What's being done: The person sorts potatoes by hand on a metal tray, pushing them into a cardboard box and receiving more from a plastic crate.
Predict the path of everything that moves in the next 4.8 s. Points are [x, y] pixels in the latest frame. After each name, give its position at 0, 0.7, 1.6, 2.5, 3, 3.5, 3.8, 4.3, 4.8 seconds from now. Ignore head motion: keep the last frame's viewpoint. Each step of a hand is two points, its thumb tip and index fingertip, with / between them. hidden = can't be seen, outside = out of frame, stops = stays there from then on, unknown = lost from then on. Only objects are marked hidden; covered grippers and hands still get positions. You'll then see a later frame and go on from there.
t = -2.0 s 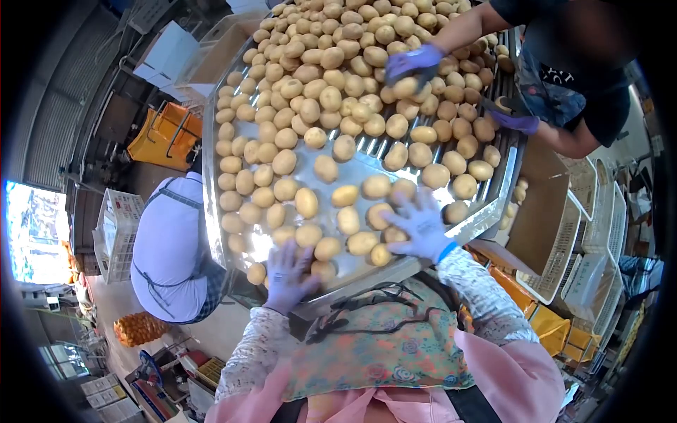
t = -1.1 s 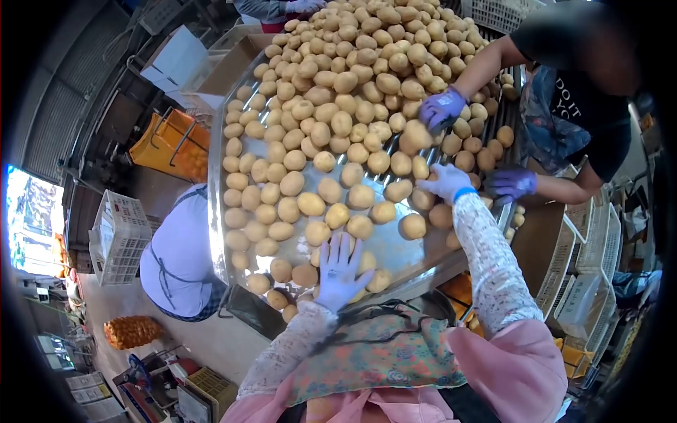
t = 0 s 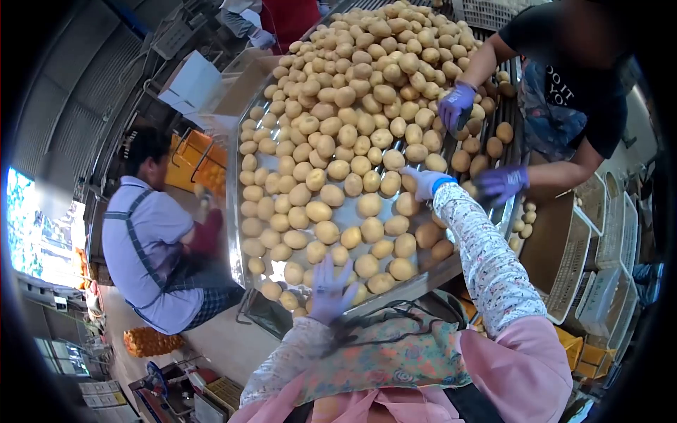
small tan potato: [410, 182] [527, 227] hidden hidden hidden hidden hidden hidden hidden
round tan potato: hidden hidden hidden hidden [410, 264] [540, 236] hidden hidden hidden
left hand: [360, 284]/[352, 259] [351, 246]/[328, 228] [330, 246]/[315, 226] [354, 266]/[357, 249] [365, 233]/[368, 214] [338, 310]/[342, 287] [336, 261]/[316, 243] [300, 277]/[279, 262] [329, 245]/[309, 229]
right hand: [418, 192]/[403, 169] [514, 239]/[526, 222] [441, 208]/[448, 190] [367, 277]/[356, 253] [420, 271]/[417, 255] [542, 243]/[554, 239] [432, 251]/[432, 223] [353, 298]/[332, 281] [375, 238]/[369, 224]

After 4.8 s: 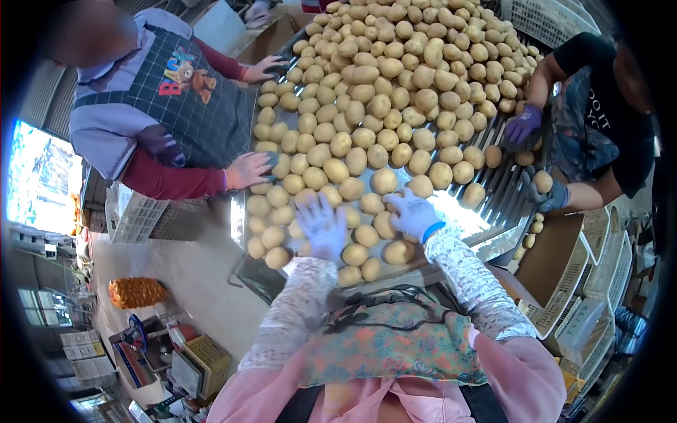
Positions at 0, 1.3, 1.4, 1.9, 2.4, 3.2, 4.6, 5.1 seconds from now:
round tan potato: hidden [453, 222] [486, 250] hidden hidden hidden hidden hidden
left hand: [343, 215]/[326, 195] [364, 269]/[365, 240] [353, 248]/[349, 221] [373, 259]/[373, 233] [342, 265]/[325, 238] [315, 262]/[308, 236] [359, 206]/[335, 184] [293, 271]/[276, 250]
right hand: [394, 216]/[389, 201] [446, 236]/[453, 208] [481, 268]/[481, 238] [427, 263]/[417, 229] [375, 260]/[359, 250] [425, 219]/[430, 194] [434, 189]/[429, 174] [379, 265]/[365, 240]

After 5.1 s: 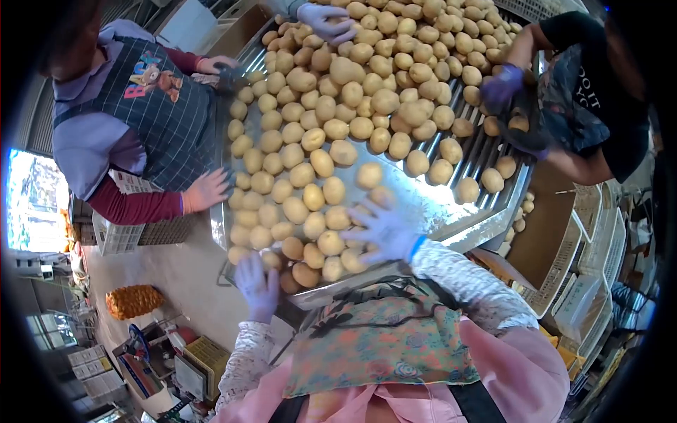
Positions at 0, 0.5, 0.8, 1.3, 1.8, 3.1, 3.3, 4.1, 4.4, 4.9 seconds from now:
round tan potato: hidden hidden hidden hidden hidden hidden [372, 253] [371, 257] [368, 262] [469, 274]
left hand: [277, 269]/[257, 250] [301, 250]/[281, 224] [321, 194]/[295, 174] [281, 257]/[268, 234] [273, 255]/[257, 235] [343, 240]/[330, 213] [310, 275]/[298, 248] [307, 223]/[297, 214] [324, 209]/[326, 186] [354, 276]/[363, 251]
right hand: [361, 259]/[344, 234] [429, 152]/[442, 129] [422, 182]/[422, 166] [493, 266]/[492, 244] [344, 271]/[332, 250] [395, 200]/[389, 179] [394, 253]/[368, 233] [386, 260]/[374, 253] [379, 265]/[372, 257] [467, 287]/[464, 261]

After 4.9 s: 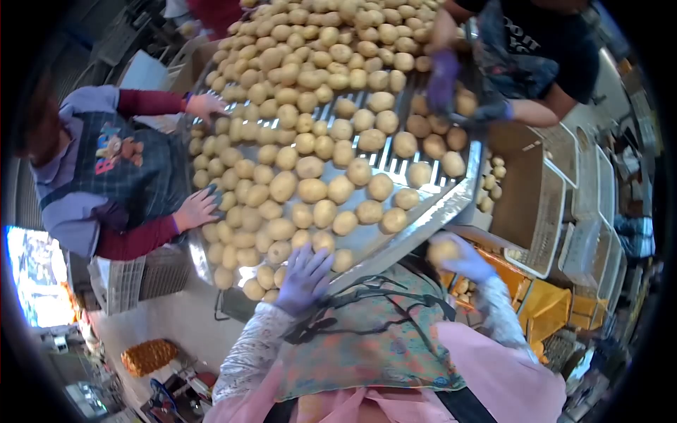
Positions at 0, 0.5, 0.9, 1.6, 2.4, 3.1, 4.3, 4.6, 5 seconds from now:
left hand: [330, 281]/[330, 255] [311, 255]/[286, 232] [261, 276]/[236, 264] [280, 298]/[268, 284] [204, 197]/[215, 191] [324, 310]/[322, 284] [259, 247]/[248, 233] [288, 268]/[279, 255] [273, 228]/[249, 213]
right hand: [441, 265]/[434, 240] [415, 216]/[406, 198] [407, 219]/[408, 189] [335, 273]/[312, 252] [369, 227]/[363, 218] [365, 229]/[361, 220] [308, 285]/[293, 270] [342, 224]/[336, 217] [313, 270]/[297, 253]

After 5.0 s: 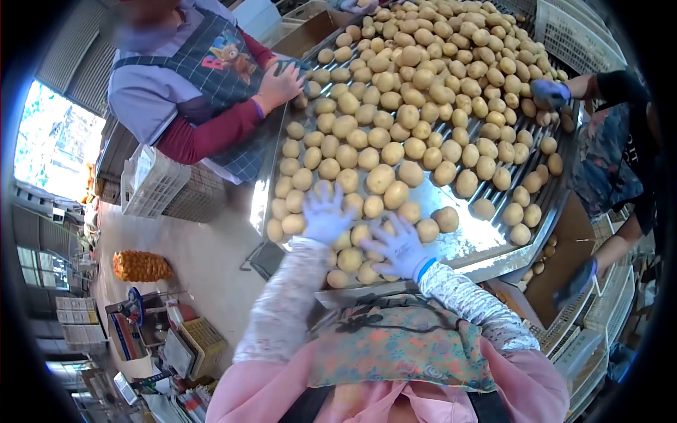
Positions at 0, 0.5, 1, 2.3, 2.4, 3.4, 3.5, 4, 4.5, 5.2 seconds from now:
oval yellow potato: hidden hidden [472, 156] [513, 304] [514, 312] [541, 279] [553, 271] hidden hidden hidden
oval yellow potato: hidden hidden hidden hidden hidden [528, 301] [531, 297] [630, 297] hidden hidden
left hand: [350, 210]/[333, 186] [318, 246]/[317, 231] [351, 261]/[350, 233] [394, 214]/[389, 187] [430, 218]/[434, 191] [429, 266]/[440, 237] [429, 267]/[441, 238] [427, 269]/[440, 244] [348, 276]/[352, 252] [352, 219]/[327, 200]
right hand: [374, 267]/[367, 245] [371, 279]/[349, 258] [461, 168]/[463, 149] [509, 291]/[502, 292] [513, 303]/[506, 303] [543, 290]/[535, 275] [549, 290]/[542, 277] [625, 296]/[628, 303] [415, 269]/[415, 234] [480, 170]/[491, 149]

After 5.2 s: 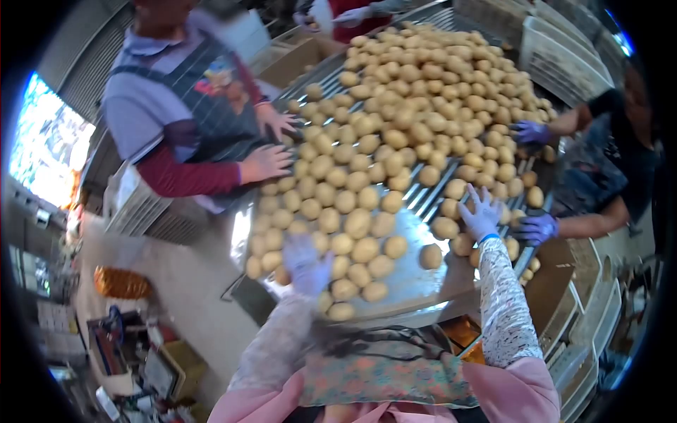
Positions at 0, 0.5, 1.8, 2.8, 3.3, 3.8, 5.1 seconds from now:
oval tan potato: hidden [440, 274] [455, 252] [536, 304] hidden hidden hidden
left hand: [330, 257]/[306, 238] [325, 315]/[325, 290] [332, 290]/[333, 262] [379, 283]/[372, 255] [322, 311]/[313, 292] [346, 269]/[318, 246] unknown
right hand: [458, 208]/[469, 186] [371, 304]/[361, 281] [452, 253]/[450, 244] [533, 308]/[540, 297] [404, 276]/[404, 249] [524, 294]/[545, 277] unknown

